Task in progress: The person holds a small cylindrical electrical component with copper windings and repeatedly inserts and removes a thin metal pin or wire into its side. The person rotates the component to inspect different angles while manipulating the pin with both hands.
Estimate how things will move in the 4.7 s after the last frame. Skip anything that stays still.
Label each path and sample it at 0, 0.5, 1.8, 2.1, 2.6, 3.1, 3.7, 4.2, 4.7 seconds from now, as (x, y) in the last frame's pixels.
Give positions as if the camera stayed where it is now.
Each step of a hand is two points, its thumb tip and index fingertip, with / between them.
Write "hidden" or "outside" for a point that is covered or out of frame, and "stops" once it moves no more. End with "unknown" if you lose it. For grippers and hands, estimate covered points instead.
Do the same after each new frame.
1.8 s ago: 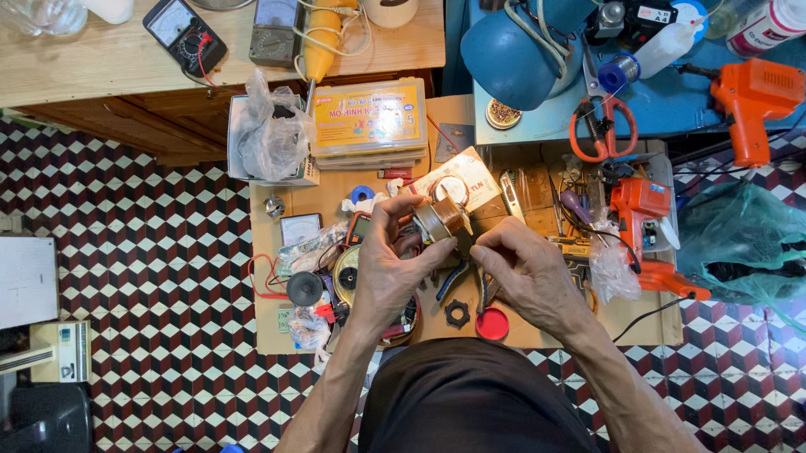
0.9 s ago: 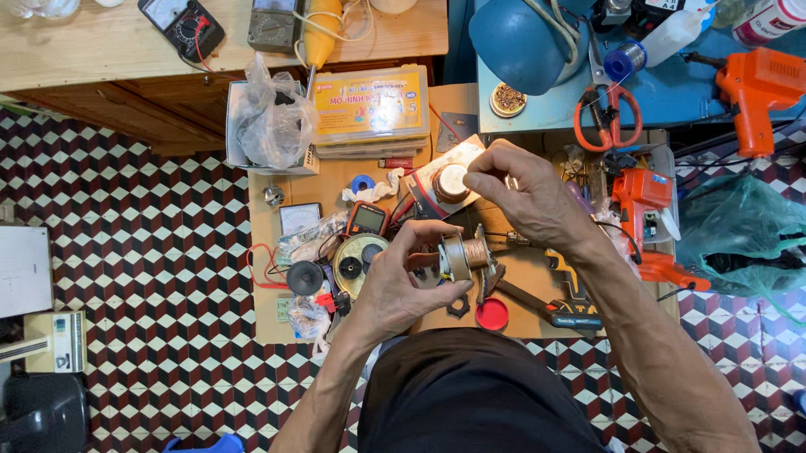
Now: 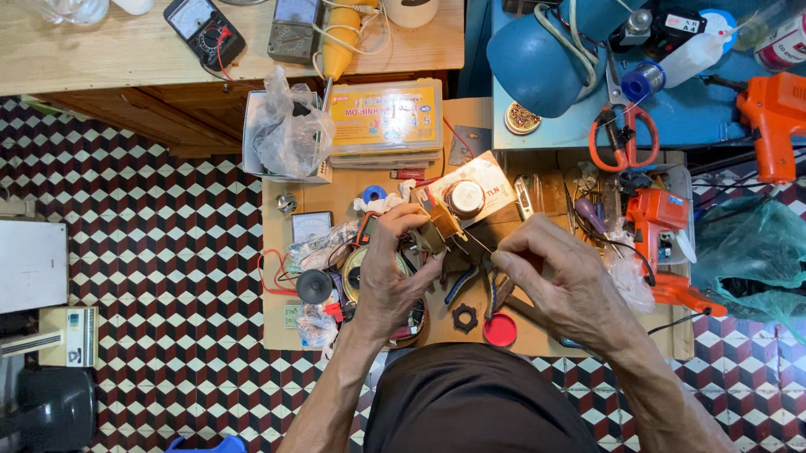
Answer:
small bobbin with copper windings: (438, 226) (442, 229) (451, 231) (443, 214) (441, 223) (442, 215) (444, 196) (463, 284) (420, 212)
thin copper wire: (479, 242) (469, 236) (469, 251) (468, 250) (475, 239) (471, 232) (466, 223) (472, 232) (476, 240)
left hand: (441, 256)/(419, 218) (451, 257)/(420, 214) (455, 257)/(430, 212) (437, 230)/(417, 199) (426, 225)/(431, 215) (413, 212)/(435, 215) (438, 201)/(421, 187) (452, 310)/(468, 258) (405, 222)/(411, 199)
right hand: (499, 260)/(508, 261) (480, 247)/(479, 252) (489, 271)/(493, 267) (487, 262)/(491, 260) (489, 255)/(497, 254) (485, 229)/(488, 230) (495, 201)/(495, 203) (497, 179)/(489, 182) (523, 237)/(510, 241)

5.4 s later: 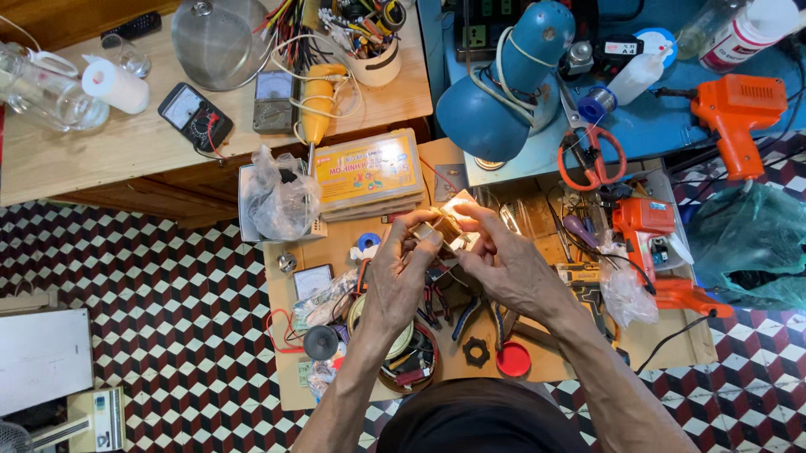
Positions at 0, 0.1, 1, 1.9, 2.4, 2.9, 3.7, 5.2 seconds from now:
left hand: (433, 235)/(434, 217) (436, 233)/(435, 214) (434, 220)/(432, 204) (415, 238)/(418, 214) (398, 232)/(413, 214) (409, 232)/(414, 217) (439, 227)/(453, 220) (451, 245)/(453, 228)
right hand: (462, 255)/(462, 212) (459, 246)/(459, 215) (479, 237)/(477, 231) (461, 268)/(457, 258) (430, 289)/(428, 280) (459, 262)/(456, 261) (480, 211)/(479, 214) (495, 224)/(494, 225)

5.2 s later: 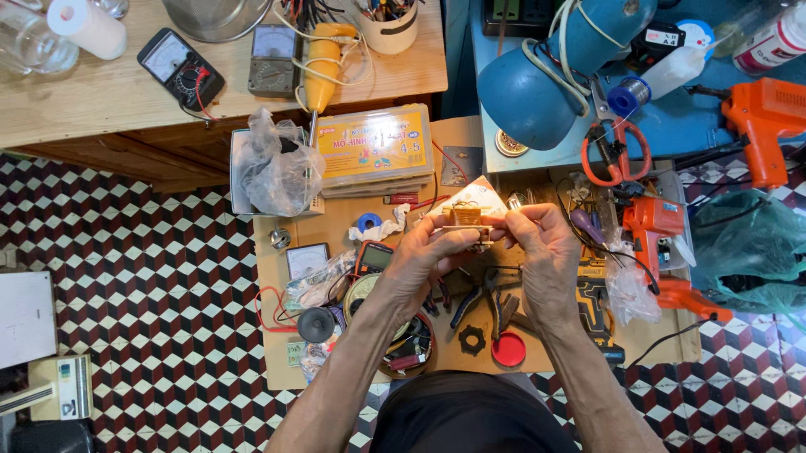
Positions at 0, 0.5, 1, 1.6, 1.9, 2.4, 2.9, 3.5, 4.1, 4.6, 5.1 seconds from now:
small bobbin with copper windings: (466, 224) (460, 223) (462, 221) (461, 220) (464, 222) (475, 255) (476, 294) (453, 263) (435, 246) (453, 251) (461, 263)
thin copper wire: (496, 218) (494, 224) (491, 231) (494, 240) (494, 240) hidden hidden hidden hidden hidden hidden
left hand: (469, 235)/(466, 216) (463, 236)/(447, 212) (463, 234)/(442, 209) (464, 234)/(439, 210) (467, 238)/(440, 212) (467, 286)/(456, 220) (475, 335)/(457, 262) (467, 295)/(429, 239) (449, 279)/(406, 220) (458, 292)/(422, 217) (465, 298)/(438, 226)
right hand: (514, 215)/(512, 216) (518, 221)/(516, 222) (520, 227)/(517, 229) (516, 238)/(512, 240) (516, 239)/(515, 240) (499, 233)/(490, 235) (492, 227)/(492, 218) (509, 308)/(508, 299) (509, 290)/(501, 286) (476, 248)/(468, 253) (493, 232)/(491, 223)

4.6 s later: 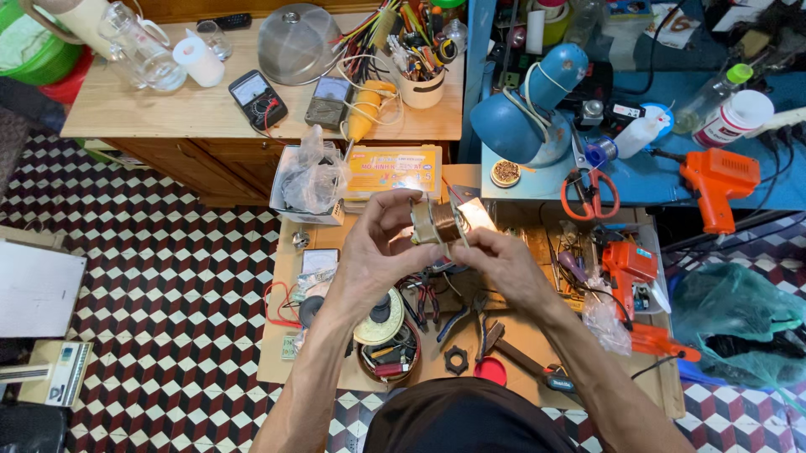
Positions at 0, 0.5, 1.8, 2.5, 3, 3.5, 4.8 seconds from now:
small bobbin with copper windings: (437, 223) (445, 244) (435, 222) (437, 223) (447, 247) (452, 249) (441, 245)
left hand: (436, 252)/(418, 198) (444, 270)/(431, 215) (436, 247)/(419, 196) (436, 243)/(420, 197) (447, 267)/(436, 223) (445, 274)/(438, 225) (432, 266)/(429, 219)
right hand: (463, 249)/(457, 255) (469, 212)/(470, 210) (458, 268)/(454, 266) (462, 270)/(460, 270) (471, 219)/(468, 217) (460, 222)/(455, 225) (452, 240)/(447, 237)

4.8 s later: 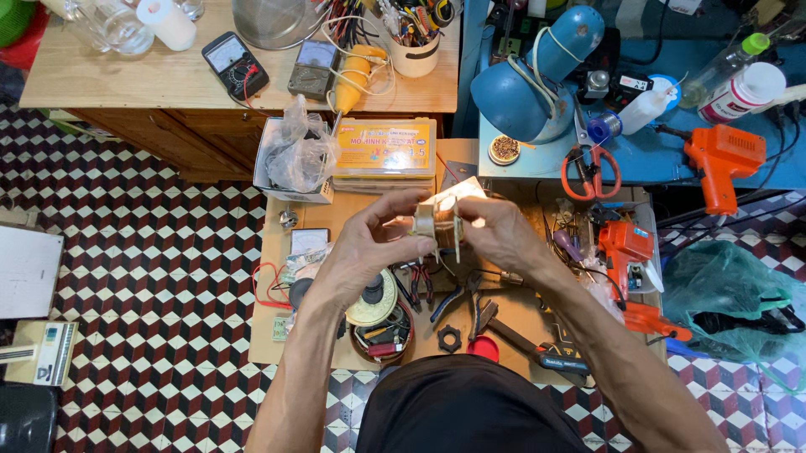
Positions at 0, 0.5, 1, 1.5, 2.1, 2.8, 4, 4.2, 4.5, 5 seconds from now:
small bobbin with copper windings: (437, 228) (444, 240) (441, 240) (434, 239) (431, 237) (431, 235) (462, 276) (463, 275) (465, 278) (463, 293)
thin copper wire: hidden hidden hidden hidden hidden (461, 240) (491, 267) hidden hidden hidden
left hand: (427, 251)/(424, 200) (437, 272)/(435, 214) (440, 267)/(431, 215) (442, 267)/(431, 218) (441, 257)/(425, 212) (442, 260)/(420, 216) (474, 296)/(454, 257) (475, 297)/(454, 257) (478, 296)/(457, 257) (473, 320)/(455, 270)
right hand: (448, 222)/(443, 219) (465, 214)/(459, 206) (460, 224)/(458, 215) (457, 232)/(458, 223) (456, 238)/(456, 226) (490, 247)/(475, 242) (505, 252)/(501, 242) (503, 263)/(500, 246) (498, 258)/(507, 240) (515, 253)/(518, 237)

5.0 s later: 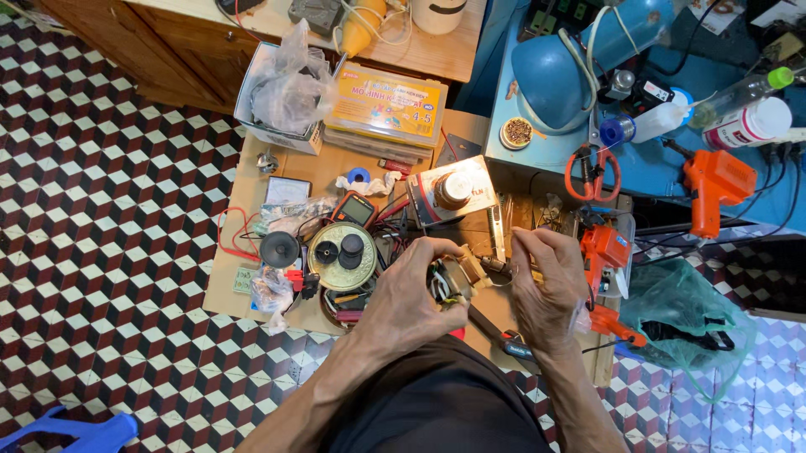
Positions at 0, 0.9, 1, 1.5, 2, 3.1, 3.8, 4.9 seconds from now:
small bobbin with copper windings: (456, 276) (390, 236) (378, 246) (349, 264) (365, 237) (431, 257) (427, 256) (425, 316)
thin copper wire: hidden (439, 227) (428, 231) hidden hidden (472, 232) (472, 234) (461, 306)
left hand: (461, 305)/(451, 250) (401, 267)/(382, 205) (389, 278)/(367, 217) (360, 292)/(337, 233) (384, 263)/(355, 216) (428, 286)/(427, 240) (429, 281)/(423, 231) (427, 340)/(422, 300)
right hand: (513, 242)/(520, 227) (476, 224)/(465, 213) (455, 228)/(446, 213) (438, 215)/(430, 203) (491, 229)/(488, 216) (523, 227)/(496, 216) (499, 240)/(493, 232) (489, 319)/(487, 295)

